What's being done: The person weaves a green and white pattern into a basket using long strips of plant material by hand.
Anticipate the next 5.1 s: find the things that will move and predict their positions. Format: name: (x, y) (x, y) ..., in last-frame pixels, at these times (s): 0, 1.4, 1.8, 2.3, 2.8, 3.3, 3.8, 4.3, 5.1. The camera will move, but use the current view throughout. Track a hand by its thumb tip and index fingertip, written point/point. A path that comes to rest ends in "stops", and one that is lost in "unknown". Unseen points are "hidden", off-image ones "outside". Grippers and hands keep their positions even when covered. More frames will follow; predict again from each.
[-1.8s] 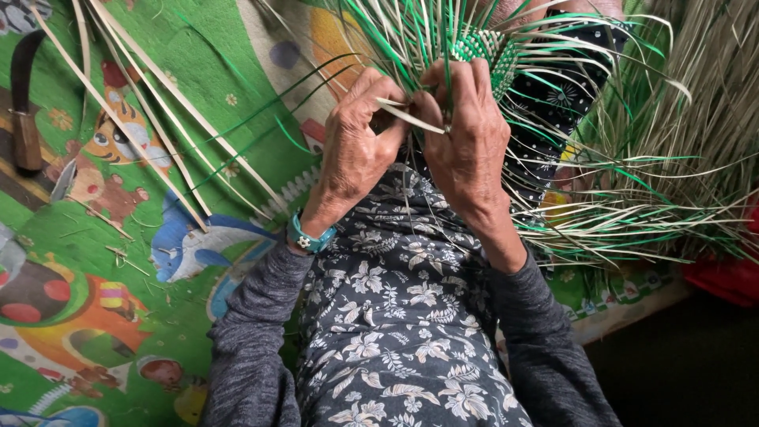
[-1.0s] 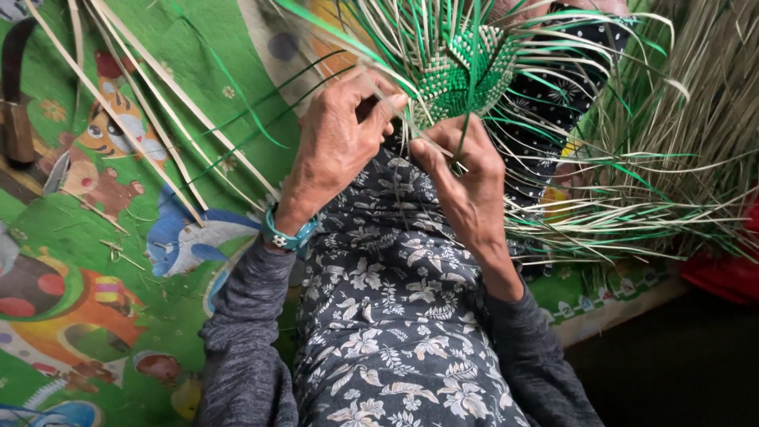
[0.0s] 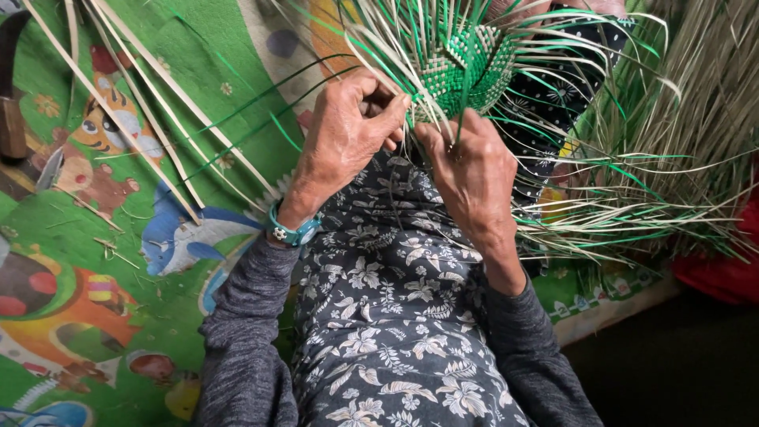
left hand: (411, 97)/(402, 114) (415, 96)/(406, 97) (410, 101)/(402, 109) (416, 97)/(407, 101) (413, 100)/(407, 100) (409, 97)/(384, 117) (425, 104)/(395, 120) (407, 92)/(401, 94) (417, 97)/(395, 101)
right hand: (425, 128)/(450, 161) (421, 95)/(421, 91) (385, 86)/(396, 80) (443, 128)/(438, 133) (453, 119)/(462, 114) (422, 123)/(423, 124) (416, 92)/(422, 106) (417, 90)/(422, 85) (485, 122)/(480, 128)

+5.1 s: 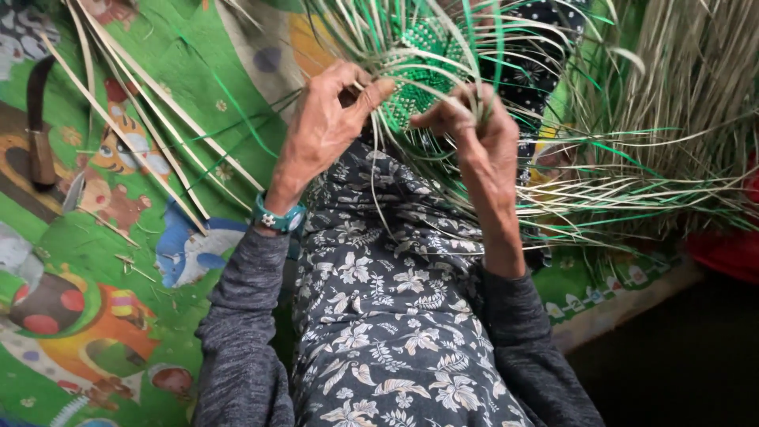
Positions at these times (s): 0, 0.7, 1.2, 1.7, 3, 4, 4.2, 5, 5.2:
green and white woven basket with loose strip ends: (422, 74) (446, 62) (426, 62) (458, 65) (442, 66) (442, 69) (444, 70) (441, 53) (441, 53)
left hand: (388, 89)/(372, 98) (411, 63)/(402, 93) (380, 85)/(380, 103) (422, 96)/(421, 116) outside (397, 91)/(388, 99) (403, 87)/(394, 98) (399, 79)/(398, 78) (397, 84)/(387, 90)
right hand: (447, 102)/(444, 109) (380, 214)/(425, 139) (480, 163)/(483, 132) (499, 227)/(534, 180) (434, 164)/(431, 108) (404, 165)/(432, 100) (421, 184)/(438, 122) (406, 101)/(389, 70) (402, 94)/(387, 66)

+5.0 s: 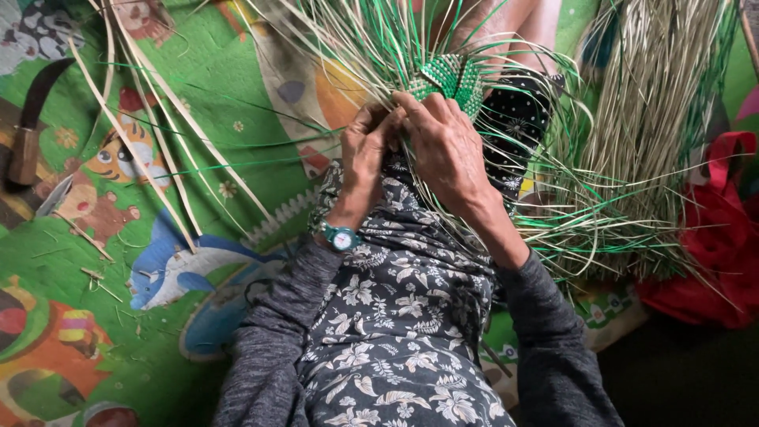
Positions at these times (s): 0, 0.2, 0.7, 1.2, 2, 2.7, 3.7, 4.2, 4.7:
green and white woven basket with loose strip ends: (441, 93) (441, 92) (443, 90) (438, 109) (435, 96) (430, 102) (441, 104) (439, 103) (433, 100)
left hand: (407, 108)/(403, 108) (404, 112)/(395, 116) (413, 105)/(375, 75) (399, 107)/(352, 66) (390, 115)/(384, 124) (390, 127)/(395, 130) (397, 129)/(401, 135) (397, 131)/(402, 135) (399, 138)/(395, 137)
right hand: (410, 126)/(399, 100) (408, 119)/(398, 97) (408, 110)/(414, 103) (306, 316)/(281, 321) (412, 122)/(406, 118) (429, 130)/(417, 138) (398, 139)/(410, 143) (406, 141)/(411, 147) (381, 121)/(390, 129)

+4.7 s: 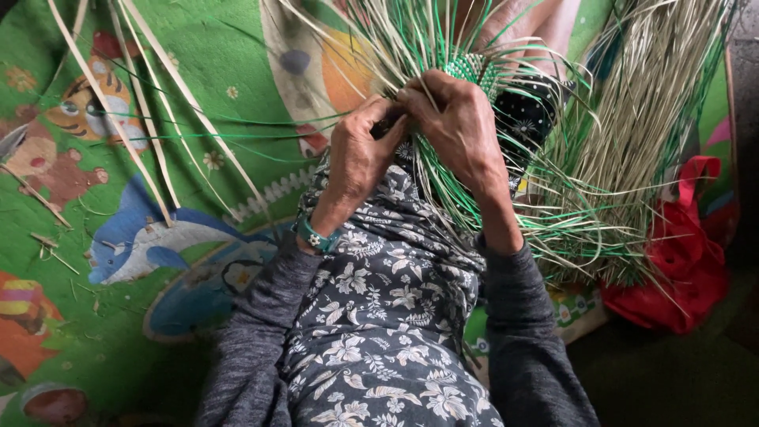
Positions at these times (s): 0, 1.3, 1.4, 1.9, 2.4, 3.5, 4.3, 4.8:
green and white woven basket with loose strip ends: (457, 81) (457, 91) (455, 92) (454, 89) (453, 92) (450, 99) (451, 88) (452, 85)
right hand: (400, 96)/(407, 107) (423, 130)/(426, 138) (422, 133)/(427, 141) (416, 127)/(418, 124) (417, 112)/(425, 111) (437, 137)/(437, 150) (421, 101)/(419, 118) (412, 94)/(416, 97)

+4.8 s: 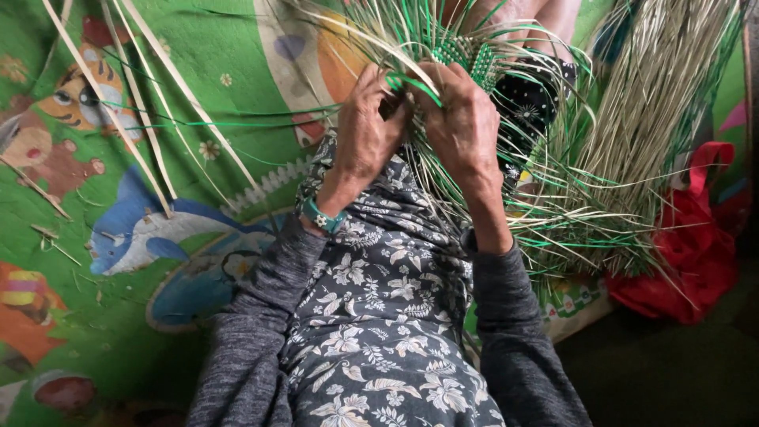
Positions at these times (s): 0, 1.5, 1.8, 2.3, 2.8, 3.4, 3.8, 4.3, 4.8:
green and white woven basket with loose strip ends: (451, 69) (450, 80) (447, 88) (455, 84) (443, 98) (441, 105) (446, 99) (448, 95) (452, 100)
left hand: (416, 97)/(411, 90) (413, 96)/(384, 119) (390, 90)/(371, 107) (416, 96)/(391, 110) (392, 91)/(381, 103) outside (378, 108)/(374, 109) (392, 116)/(399, 116) (398, 120)/(404, 119)
right hand: (410, 79)/(415, 83) (456, 99)/(442, 113) (518, 152)/(531, 151) (395, 140)/(429, 99) (429, 205)/(436, 171) (482, 266)/(488, 218) (479, 294)/(510, 235) (407, 159)/(420, 132) (415, 141)/(418, 141)

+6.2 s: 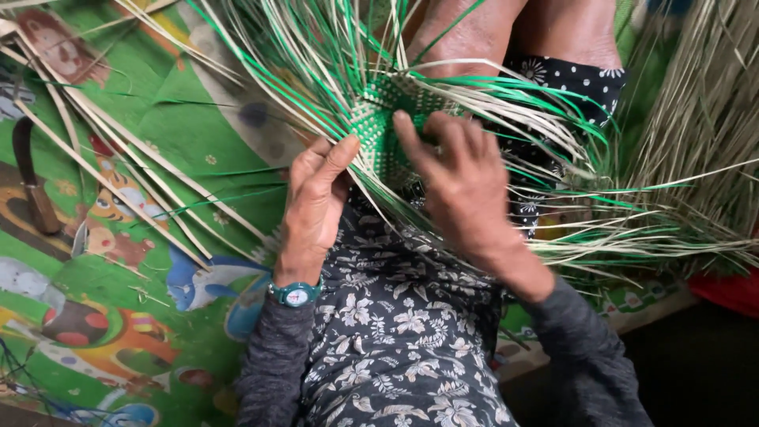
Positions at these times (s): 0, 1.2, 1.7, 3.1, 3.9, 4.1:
green and white woven basket with loose strip ends: (397, 128) (426, 122) (422, 148) (409, 127) (401, 120) (395, 115)
left hand: (357, 140)/(363, 133) (360, 156)/(349, 161) (365, 163)/(315, 117) (333, 152)/(333, 162) (335, 161)/(332, 186) (338, 158)/(339, 174)
right hand: (431, 143)/(400, 125) (377, 186)/(358, 159) (369, 185)/(389, 183) (332, 322)/(327, 314) (381, 172)/(359, 155) (366, 159)/(337, 150)

